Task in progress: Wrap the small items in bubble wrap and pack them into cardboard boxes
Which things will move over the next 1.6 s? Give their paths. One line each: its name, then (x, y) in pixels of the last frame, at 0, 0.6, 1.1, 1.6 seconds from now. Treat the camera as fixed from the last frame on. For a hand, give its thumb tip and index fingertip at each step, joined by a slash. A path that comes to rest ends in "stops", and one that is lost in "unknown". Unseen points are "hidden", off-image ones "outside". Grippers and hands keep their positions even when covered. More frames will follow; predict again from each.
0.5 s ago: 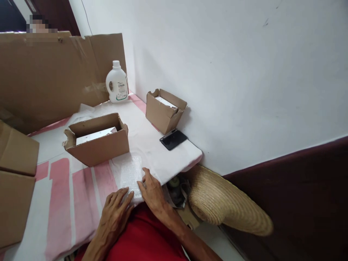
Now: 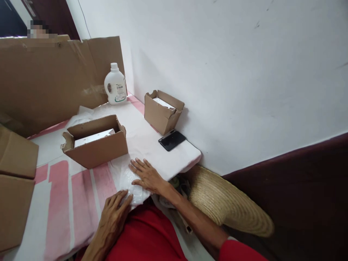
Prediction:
left hand: (126, 205)/(132, 196) (123, 185)/(128, 179) (125, 174)/(128, 169) (132, 190)/(131, 173)
right hand: (130, 187)/(127, 169) (134, 189)/(128, 181) (141, 178)/(135, 170) (128, 196)/(128, 173)

